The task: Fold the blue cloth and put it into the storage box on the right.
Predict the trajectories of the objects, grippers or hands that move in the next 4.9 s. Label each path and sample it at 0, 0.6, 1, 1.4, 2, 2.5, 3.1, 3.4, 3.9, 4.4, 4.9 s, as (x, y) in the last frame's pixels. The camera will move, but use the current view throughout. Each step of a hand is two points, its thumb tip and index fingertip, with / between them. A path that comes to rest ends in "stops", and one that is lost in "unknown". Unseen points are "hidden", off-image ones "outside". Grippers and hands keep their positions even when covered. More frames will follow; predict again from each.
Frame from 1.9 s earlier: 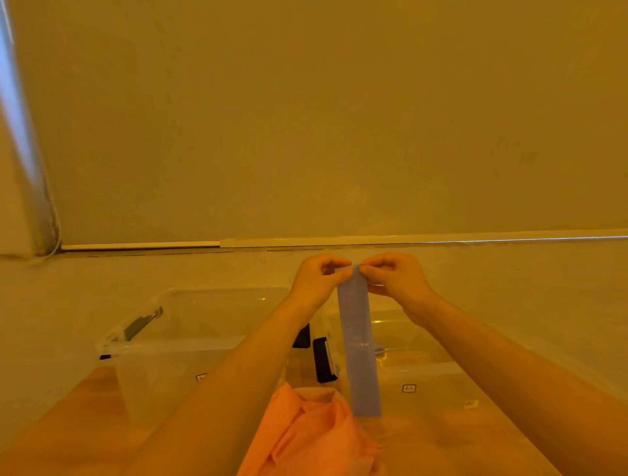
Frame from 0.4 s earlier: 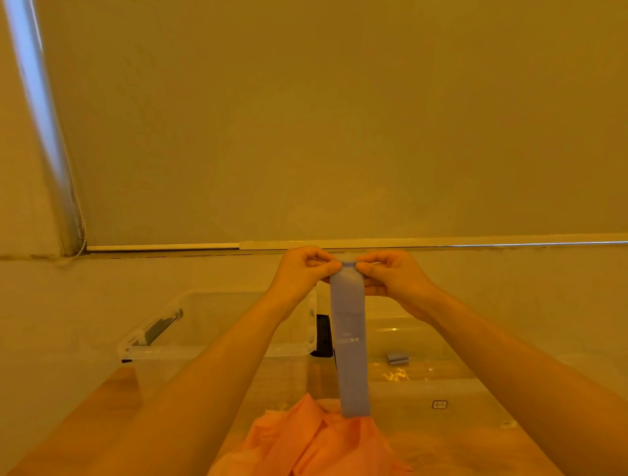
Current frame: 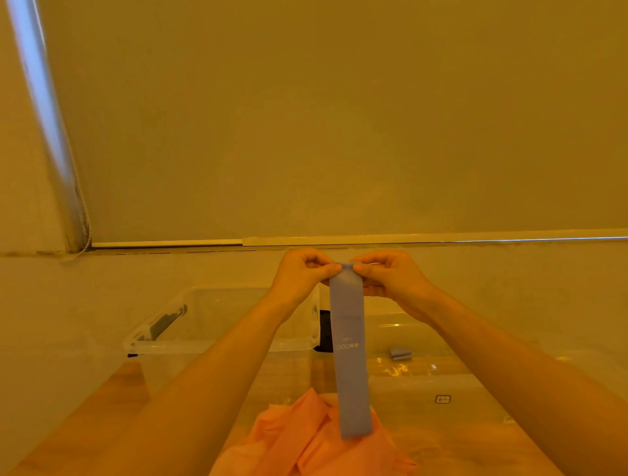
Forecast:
blue cloth strip: (350, 350) (345, 340) (343, 353) (351, 344) (346, 349) (351, 348) (357, 344) (346, 349) (363, 344) (354, 346) (350, 347)
left hand: (339, 265)/(337, 267) (336, 262)/(342, 255) (337, 265)/(342, 263) (338, 270)/(341, 267) (336, 273)/(340, 268) (340, 270)/(342, 269) (341, 267)/(343, 273) (340, 271)/(342, 273) (343, 271)/(345, 276) (342, 278)/(344, 273) (342, 275)/(347, 278)
right hand: (353, 265)/(348, 263) (352, 265)/(348, 258) (353, 266)/(348, 260) (349, 268)/(346, 266) (350, 275)/(347, 267) (353, 274)/(351, 268) (355, 272)/(355, 266) (354, 277)/(355, 266) (360, 277)/(358, 270) (361, 279)/(360, 276) (360, 284)/(360, 273)

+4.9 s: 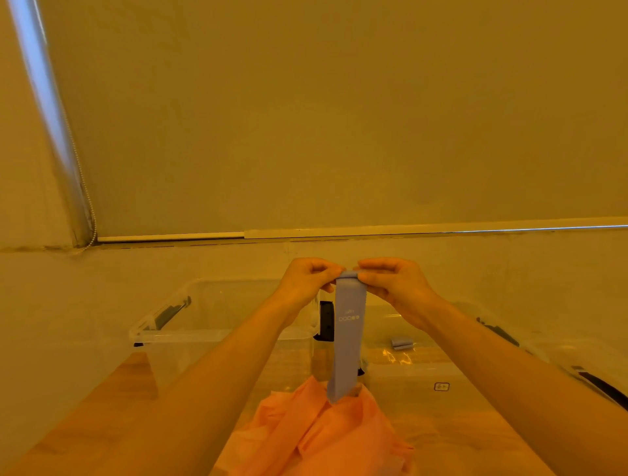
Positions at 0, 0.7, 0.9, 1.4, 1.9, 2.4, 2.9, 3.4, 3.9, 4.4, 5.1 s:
blue cloth strip: (347, 335) (344, 329) (353, 326) (349, 329) (349, 330) (352, 323) (349, 320) (352, 324) (356, 327) (351, 323) (347, 317)
left hand: (340, 264)/(345, 267) (336, 267)/(340, 272) (335, 267)/(339, 265) (336, 269)/(339, 271) (338, 271)/(340, 276) (337, 272)/(338, 269) (333, 272)/(339, 272) (337, 275)/(339, 276) (338, 278)/(338, 276) (339, 276)/(338, 272) (335, 272)/(335, 271)
right hand: (358, 274)/(358, 263) (358, 274)/(357, 265) (355, 273)/(352, 270) (355, 279)/(354, 268) (353, 279)/(353, 269) (357, 275)/(352, 273) (355, 284)/(355, 272) (356, 282)/(358, 276) stops

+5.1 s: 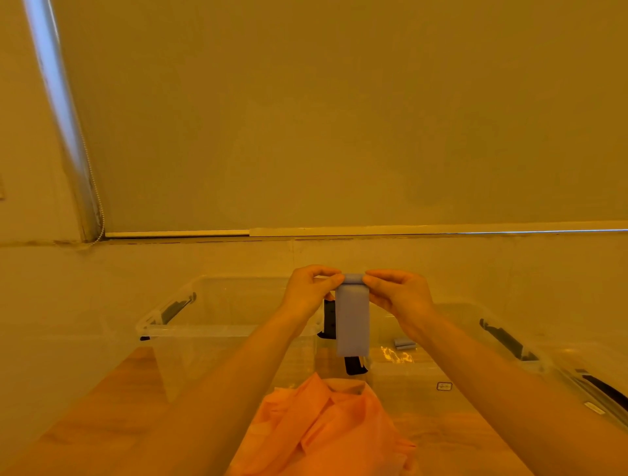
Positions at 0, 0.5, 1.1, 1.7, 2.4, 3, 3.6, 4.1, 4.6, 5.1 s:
blue cloth strip: (352, 315) (353, 314) (353, 316) (350, 314) (351, 314) (354, 310) (355, 308) (358, 305) (358, 305) (359, 298)
left hand: (340, 270)/(340, 269) (339, 275)/(337, 269) (337, 274)/(337, 273) (341, 276)/(342, 276) (339, 278)/(339, 276) (342, 277)/(345, 275) (343, 280)/(347, 281) (342, 277)/(348, 279) (343, 283)/(346, 285) (344, 281)/(349, 286)
right hand: (364, 279)/(366, 271) (366, 278)/(370, 272) (364, 281)/(370, 271) (358, 281)/(364, 270) (358, 286)/(361, 276) (363, 285)/(364, 277) (365, 286)/(367, 280) stops

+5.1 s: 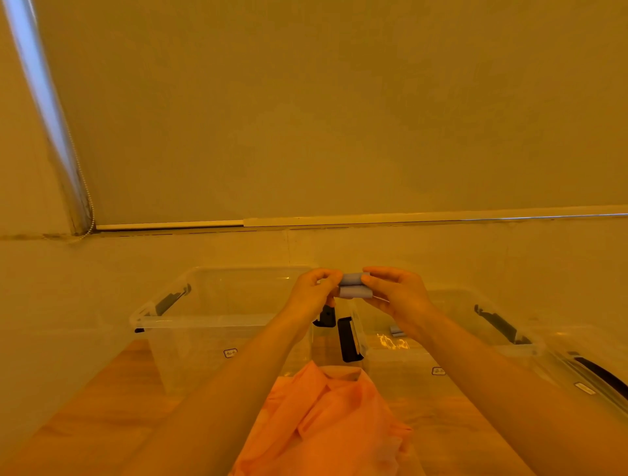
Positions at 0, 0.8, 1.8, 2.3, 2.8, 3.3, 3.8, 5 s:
blue cloth strip: (354, 286) (370, 283) (427, 305) (426, 321) (426, 325) (424, 324) (425, 323) (423, 329)
left hand: (338, 269)/(344, 273) (354, 278)/(355, 277) (417, 308)/(419, 307) (416, 327)/(418, 327) (414, 327)/(416, 324) (415, 326)/(415, 320) (416, 326)/(416, 318) (400, 291)/(400, 283)
right hand: (363, 277)/(362, 268) (378, 282)/(381, 271) (434, 308)/(437, 306) (441, 318)/(442, 318) (431, 327)/(435, 329) (431, 327)/(436, 325) (431, 325)/(437, 324) (426, 290)/(427, 288)

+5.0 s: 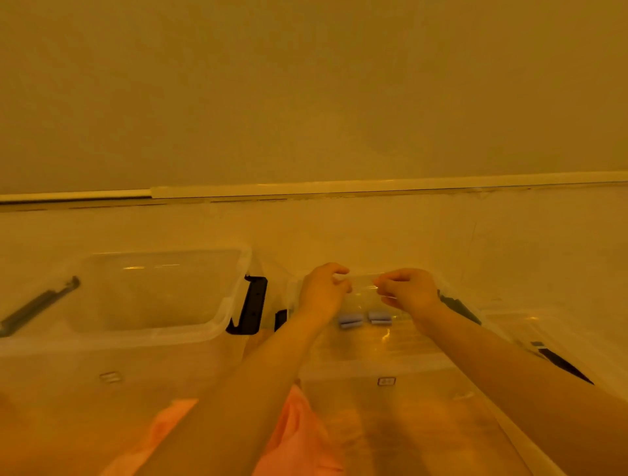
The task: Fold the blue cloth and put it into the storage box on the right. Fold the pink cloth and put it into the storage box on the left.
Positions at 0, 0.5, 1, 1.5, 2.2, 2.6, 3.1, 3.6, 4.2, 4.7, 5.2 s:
pink cloth: (289, 440) (289, 440) (289, 440) (249, 430) (226, 432) (238, 450) (233, 454) (242, 459) (234, 457) (248, 458) (248, 450)
left hand: (345, 282)/(347, 272) (220, 382)/(224, 357) outside/(139, 461) outside/(191, 450) (188, 422)/(191, 415) outside outside outside outside outside outside/(211, 419)
right hand: (376, 281)/(378, 279) (271, 394)/(282, 369) outside/(231, 453) (227, 457)/(226, 433) (270, 421)/(263, 435) (239, 448)/(243, 432) (275, 443)/(278, 459) outside outside/(273, 448) outside/(273, 441) (254, 466)/(269, 401)

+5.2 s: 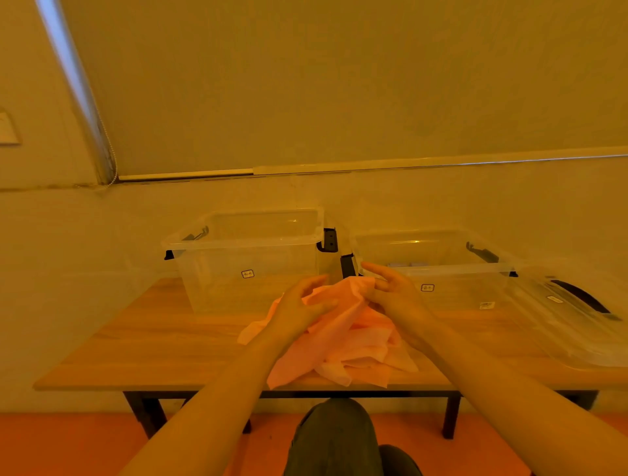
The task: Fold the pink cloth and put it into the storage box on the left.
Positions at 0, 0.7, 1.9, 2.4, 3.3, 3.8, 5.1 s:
pink cloth: (334, 326) (329, 319) (289, 129) (283, 215) (298, 290) (298, 290) (291, 292)
left hand: (339, 297)/(328, 271) (321, 269)/(321, 266) outside (242, 119)/(240, 111) (254, 216)/(252, 207) (240, 242)/(232, 231) (265, 279)/(262, 279)
right hand: (357, 285)/(361, 261) (362, 272)/(360, 260) outside (302, 117)/(304, 111) (310, 203)/(316, 201) (322, 225)/(325, 225) (309, 273)/(311, 272)

